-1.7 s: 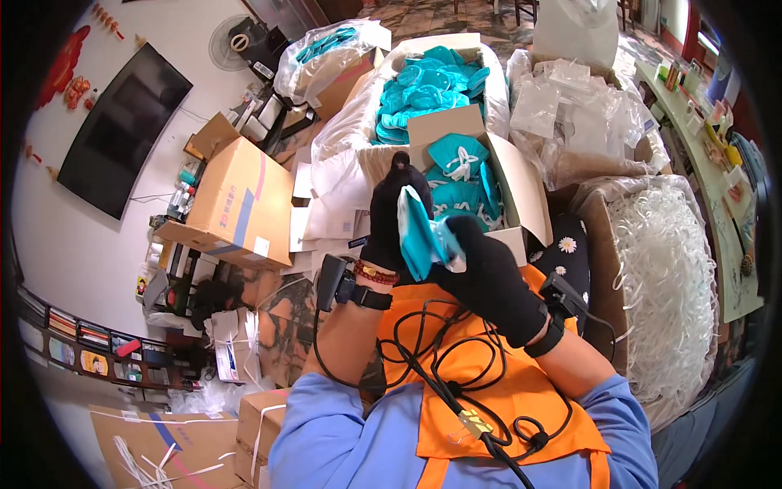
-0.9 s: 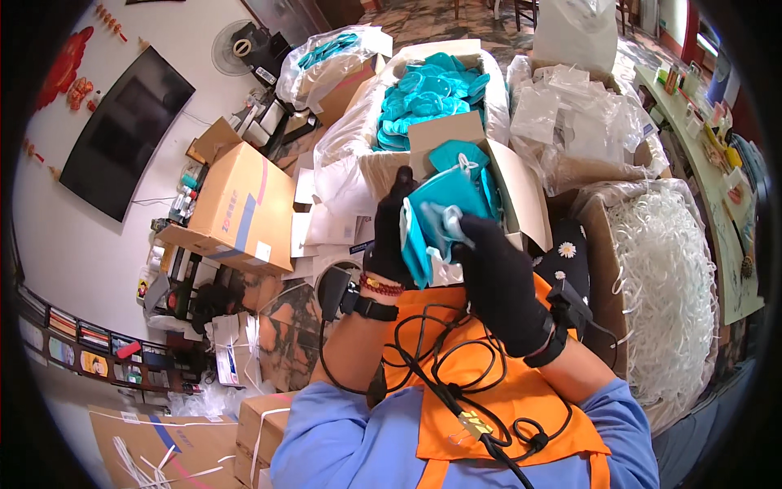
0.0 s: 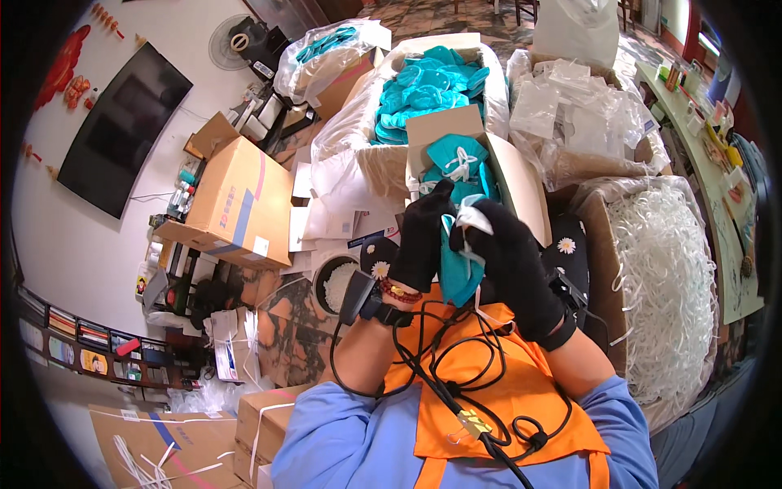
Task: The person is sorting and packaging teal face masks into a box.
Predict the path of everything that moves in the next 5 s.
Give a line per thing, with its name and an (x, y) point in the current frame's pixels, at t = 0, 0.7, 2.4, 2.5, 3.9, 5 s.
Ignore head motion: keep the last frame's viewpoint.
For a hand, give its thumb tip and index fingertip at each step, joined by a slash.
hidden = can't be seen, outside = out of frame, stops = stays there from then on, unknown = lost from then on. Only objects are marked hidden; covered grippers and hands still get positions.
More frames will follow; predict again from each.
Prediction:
stack of teal face masks: (459, 263) (431, 279) (446, 256) (446, 255) (461, 257) (465, 233)
bunch of white ear straps: (472, 220) (473, 270) (489, 228) (492, 224) (519, 233) (505, 262)
left hand: (446, 205)/(451, 183) (458, 222)/(461, 202) (446, 212)/(451, 192) (447, 211)/(450, 191) (467, 211)/(472, 204) (453, 185)/(456, 166)
right hand: (464, 238)/(459, 215) (451, 270)/(446, 234) (476, 240)/(475, 223) (476, 238)/(475, 216) (513, 248)/(514, 233) (452, 280)/(457, 270)

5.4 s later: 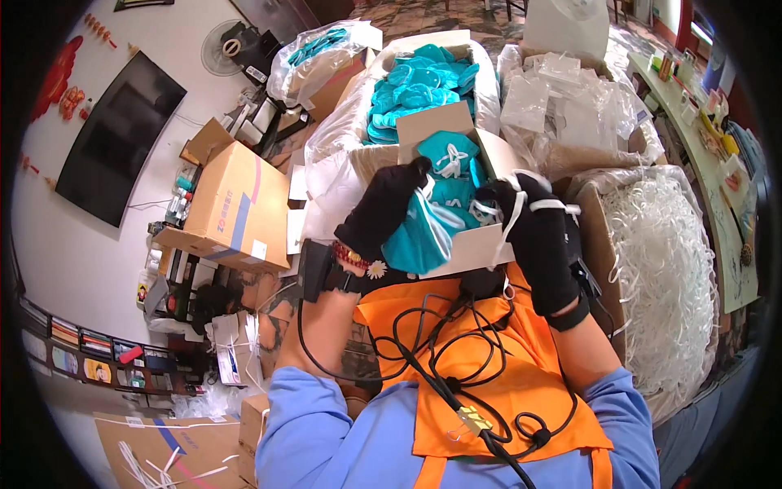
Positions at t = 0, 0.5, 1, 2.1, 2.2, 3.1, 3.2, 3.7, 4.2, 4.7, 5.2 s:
stack of teal face masks: (419, 235) (430, 269) (451, 264) (449, 280) (448, 279) (449, 270) (455, 268) (488, 217) (458, 134) hidden hidden
bunch of white ear straps: (518, 208) (490, 259) (495, 322) (564, 260) (576, 263) hidden hidden hidden hidden hidden hidden
stack of teal face masks: (448, 154) (448, 154) (448, 154) (448, 154) (448, 154) (448, 154) (448, 154) (448, 154) (449, 154) (450, 155) (431, 124)
left hand: (426, 185)/(425, 169) (448, 207)/(447, 221) (468, 212)/(458, 218) (434, 242)/(454, 215) (435, 240)/(453, 215) (442, 224)/(451, 208) (449, 220)/(457, 206) (486, 163)/(485, 168) (435, 144)/(438, 130) (437, 149)/(416, 149) (421, 134)/(416, 127)
right hand: (501, 188)/(492, 186) (451, 248)/(447, 255) (472, 342)/(487, 338) (568, 262)/(569, 248) (581, 261)/(581, 249) (739, 242)/(745, 241) (745, 246)/(752, 243) (482, 245)/(495, 203) (486, 163)/(491, 154) (478, 219)/(479, 194) (488, 172)/(483, 157)

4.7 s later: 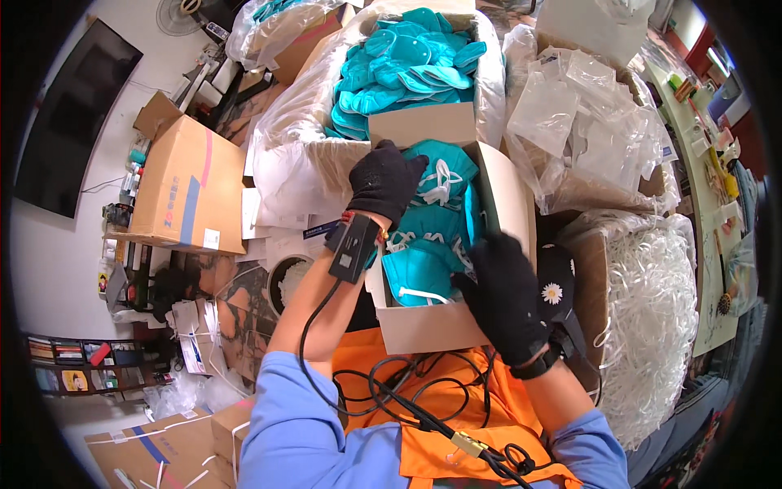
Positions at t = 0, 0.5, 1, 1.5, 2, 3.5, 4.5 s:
stack of teal face masks: (440, 171) (424, 142) (453, 218) (447, 208) (446, 240) (442, 223) (440, 277)
bunch of white ear straps: hidden hidden (433, 272) (464, 272) (477, 340) (456, 307) (506, 273)
left hand: (423, 160)/(395, 154) (405, 152)/(399, 140) (411, 211)/(443, 203) (447, 236)/(454, 246) (444, 268)/(459, 245) (452, 249)/(447, 248) (472, 307)/(457, 274)
right hand: (467, 277)/(474, 248) (494, 232)/(493, 210) (500, 211)/(499, 213) (483, 229)/(483, 212) (512, 249)/(497, 265) (480, 271)/(464, 277) (501, 232)/(491, 218)

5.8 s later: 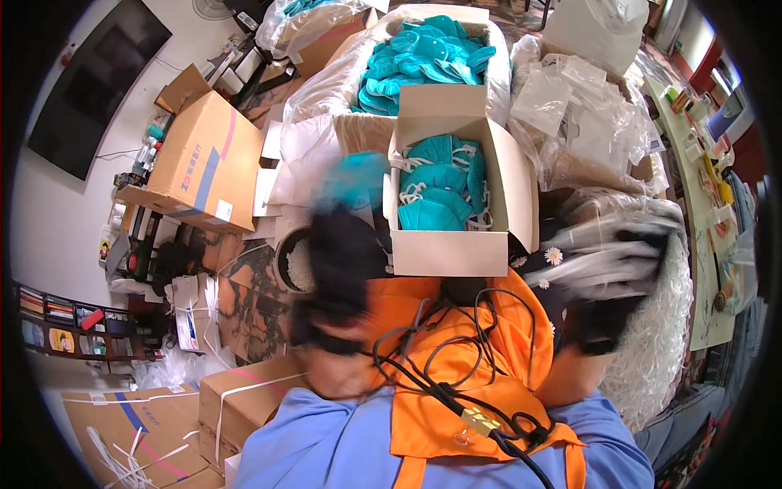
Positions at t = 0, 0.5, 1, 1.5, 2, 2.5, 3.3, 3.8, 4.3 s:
stack of teal face masks: (351, 183) (423, 49) hidden hidden hidden hidden hidden hidden hidden
bunch of white ear straps: (605, 257) (503, 274) (552, 201) (531, 223) (554, 215) (554, 214) (553, 218) stops
left hand: (384, 208)/(407, 202) (435, 48)/(447, 59) (530, 241)/(547, 232) (521, 255)/(534, 243) (522, 254)/(554, 225) (532, 281)/(558, 219) (528, 243)/(542, 240) (519, 245)/(534, 238) (523, 262)/(532, 250)
right hand: (637, 245)/(638, 216) (497, 276)/(489, 265) (563, 181)/(546, 182) (527, 211)/(530, 186) (576, 168)/(552, 178) (572, 167)/(547, 177) (575, 153)/(549, 165) (581, 156)/(555, 162) (572, 160)/(548, 173)

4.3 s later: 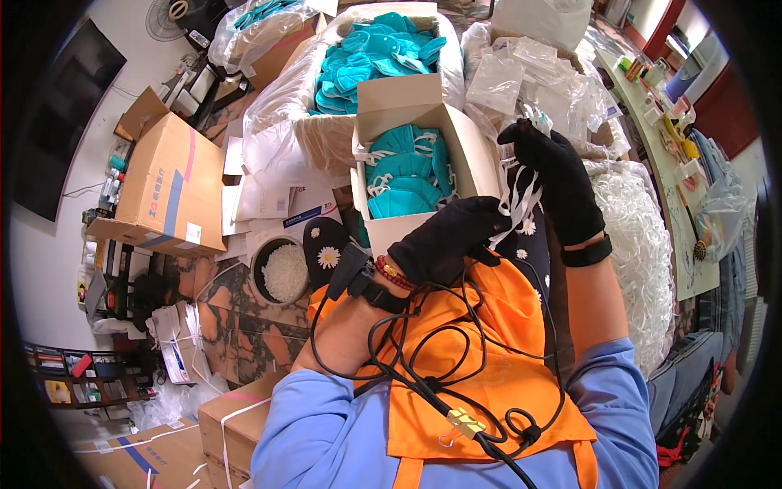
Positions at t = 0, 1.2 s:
right hand: (530, 128)/(509, 144) (538, 143)/(519, 150)

